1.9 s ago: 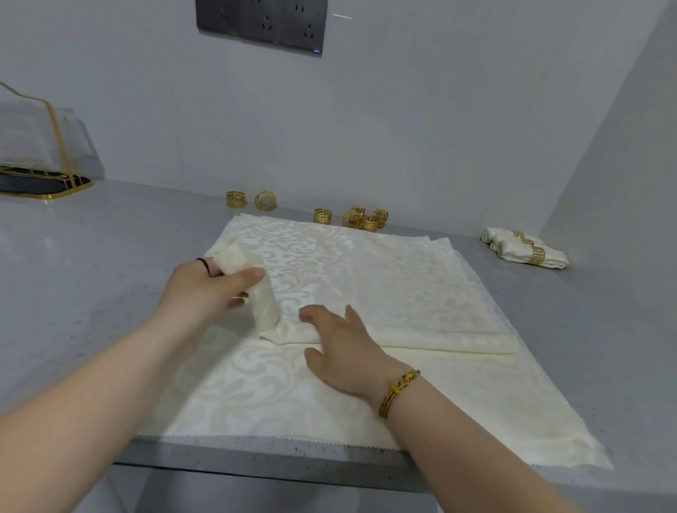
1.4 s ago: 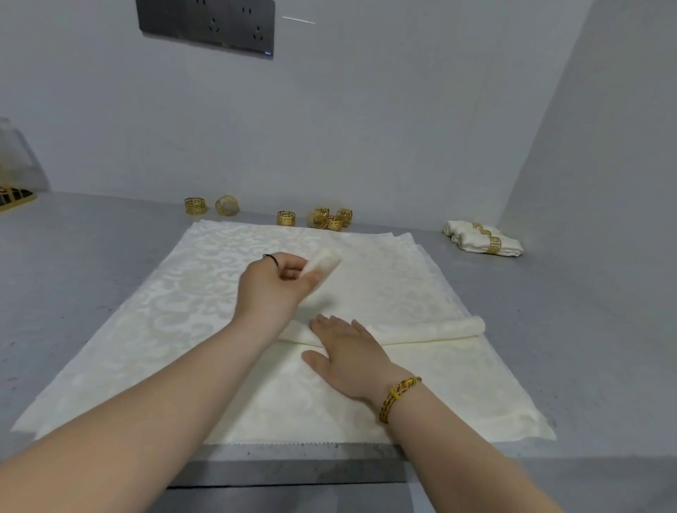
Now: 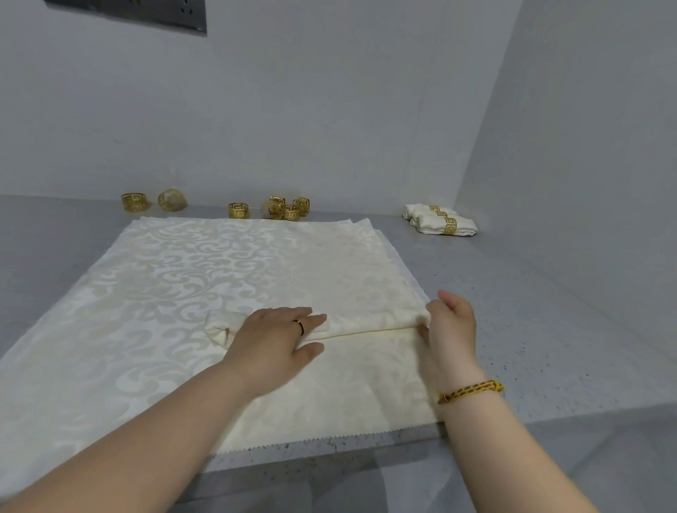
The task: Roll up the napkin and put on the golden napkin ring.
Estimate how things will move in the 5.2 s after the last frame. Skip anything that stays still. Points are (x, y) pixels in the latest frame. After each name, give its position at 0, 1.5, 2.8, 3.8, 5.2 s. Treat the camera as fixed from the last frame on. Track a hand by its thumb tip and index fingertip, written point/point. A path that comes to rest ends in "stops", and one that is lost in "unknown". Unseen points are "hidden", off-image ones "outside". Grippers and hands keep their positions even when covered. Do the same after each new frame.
cream patterned napkin: (317, 325) (273, 322) (288, 326) (291, 312) (215, 272)
left hand: (326, 343)/(330, 305) (220, 327)/(225, 294) (257, 336)/(272, 333) (286, 310)/(281, 290) (227, 242)/(224, 262)
right hand: (428, 302)/(432, 286) (307, 311)/(304, 301) (323, 323)/(297, 288) (310, 307)/(293, 303) (282, 202)/(279, 202)

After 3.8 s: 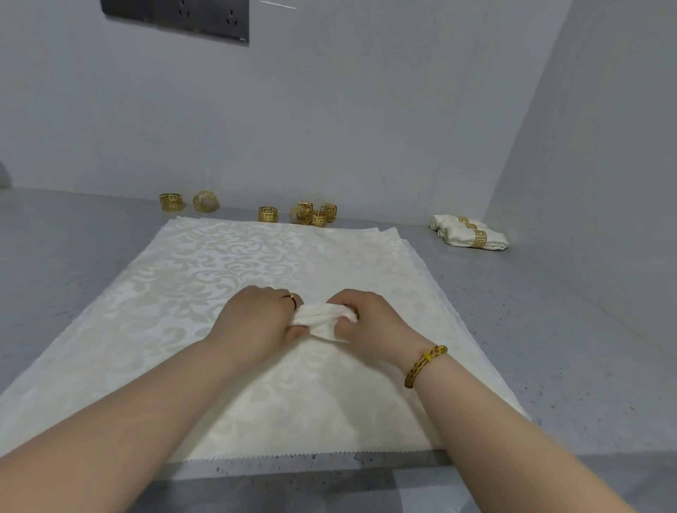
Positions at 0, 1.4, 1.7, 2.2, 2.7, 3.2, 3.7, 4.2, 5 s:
cream patterned napkin: (319, 319) (245, 275) (244, 274) (245, 275) (255, 278) (263, 278) (268, 293) (274, 297) (288, 284)
golden napkin ring: (298, 215) (299, 214) (300, 206) (327, 273) (326, 292) (331, 257) (317, 257) (305, 284) (292, 284)
left hand: (315, 316)/(310, 296) (258, 245)/(254, 265) (257, 245)/(251, 265) (260, 244)/(255, 260) (283, 258)/(266, 274) (285, 257)/(293, 252) (297, 272)/(305, 265) (308, 286)/(302, 284) (300, 286)/(307, 242)
right hand: (339, 315)/(322, 310) (310, 207)/(307, 207) (310, 193)/(306, 194) (333, 254)/(326, 263) (314, 291)/(318, 267) (333, 261)/(333, 245) (317, 268)/(324, 250) (310, 282)/(303, 282) (329, 271)/(325, 271)

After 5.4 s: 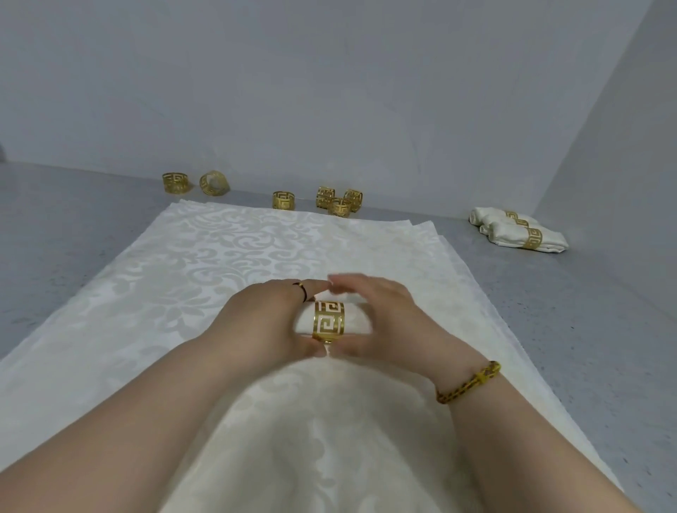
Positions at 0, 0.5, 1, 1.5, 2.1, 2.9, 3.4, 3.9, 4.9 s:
cream patterned napkin: (326, 318) (318, 319) (316, 318) (318, 319) (363, 319) (487, 232) (535, 247) (535, 250) (546, 250)
golden napkin ring: (329, 319) (329, 319) (328, 318) (324, 322) (362, 320) (490, 234) (538, 248) (538, 250) (549, 250)
left hand: (336, 338)/(340, 264) (261, 328)/(265, 304) (302, 305)/(290, 309) (296, 341)/(288, 275) (357, 351)/(358, 274) (470, 231)/(466, 212) (524, 243)/(516, 231) (510, 246)/(510, 230) (493, 226)/(487, 221)
right hand: (323, 340)/(320, 268) (321, 334)/(315, 293) (321, 334)/(312, 291) (341, 346)/(339, 292) (385, 322)/(378, 291) (505, 238)/(511, 213) (566, 252)/(564, 245) (558, 257)/(567, 244) (560, 249)/(562, 228)

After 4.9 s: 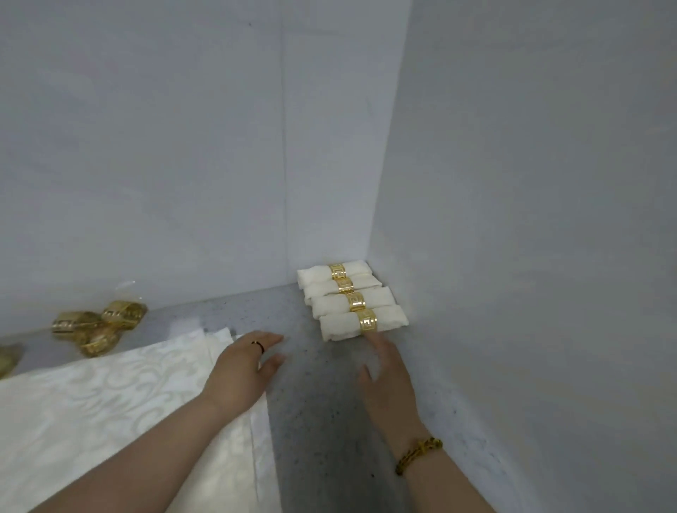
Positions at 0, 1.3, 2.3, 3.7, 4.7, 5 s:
cream patterned napkin: (90, 450) (90, 450) (90, 450) (93, 438) (106, 444) (110, 446)
right hand: (360, 358)/(364, 321) outside unknown

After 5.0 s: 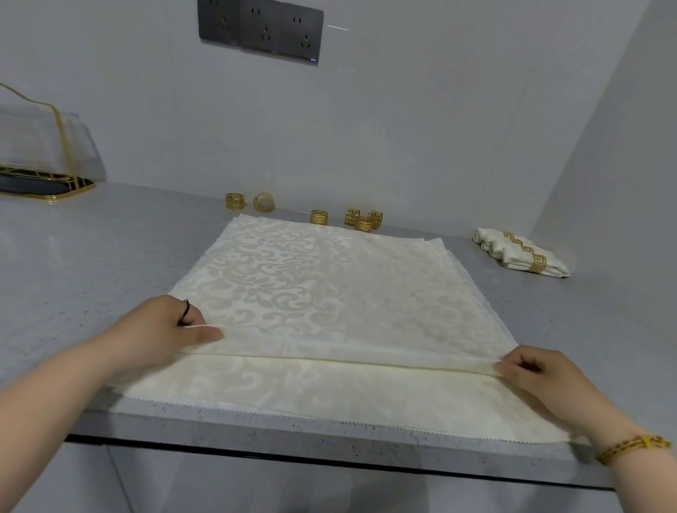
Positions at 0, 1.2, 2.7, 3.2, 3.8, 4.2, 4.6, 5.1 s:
cream patterned napkin: (338, 299) (339, 296) (340, 301) (342, 306) (343, 301) (343, 300) (346, 317) (344, 324)
left hand: (224, 330)/(177, 330) (232, 312)/(220, 329) (223, 317)/(225, 312) (224, 335)/(244, 323) (236, 302)/(241, 284) (245, 324)/(249, 321) (234, 308)/(236, 321) (234, 325)/(241, 315)
right hand: (490, 362)/(501, 382) (487, 348)/(474, 346) (480, 347)/(470, 348) (472, 360)/(462, 346) (469, 332)/(466, 330) (457, 339)/(448, 332) (475, 341)/(460, 346) (470, 352)/(459, 339)

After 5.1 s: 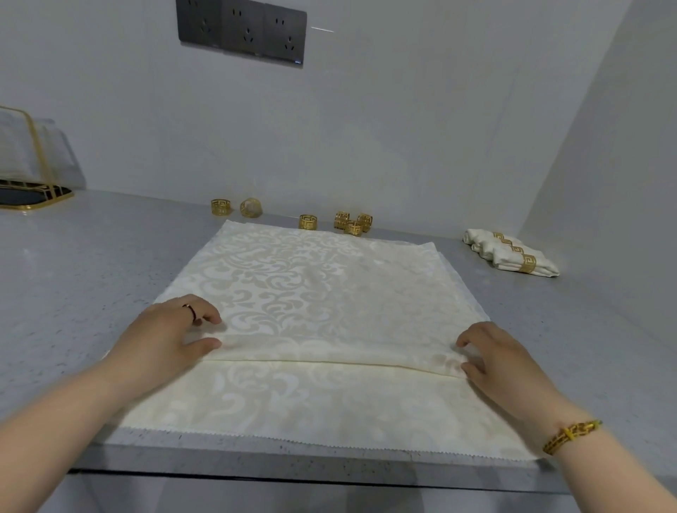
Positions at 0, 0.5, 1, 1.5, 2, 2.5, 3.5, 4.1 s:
cream patterned napkin: (333, 336) (334, 333) (332, 330) (334, 340) (331, 340) (332, 334) (331, 351) (331, 345)
left hand: (218, 340)/(226, 329) (218, 324)/(226, 314) (220, 339)/(226, 342) (219, 337)/(215, 352) (225, 325)/(229, 311) (245, 331)/(248, 321) (225, 325)/(231, 328) (241, 339)/(251, 321)
right hand: (463, 359)/(452, 346) (457, 344)/(448, 345) (452, 344)/(440, 343) (454, 351)/(445, 349) (449, 338)/(447, 338) (441, 342)/(431, 333) (457, 347)/(442, 353) (453, 370)/(445, 357)

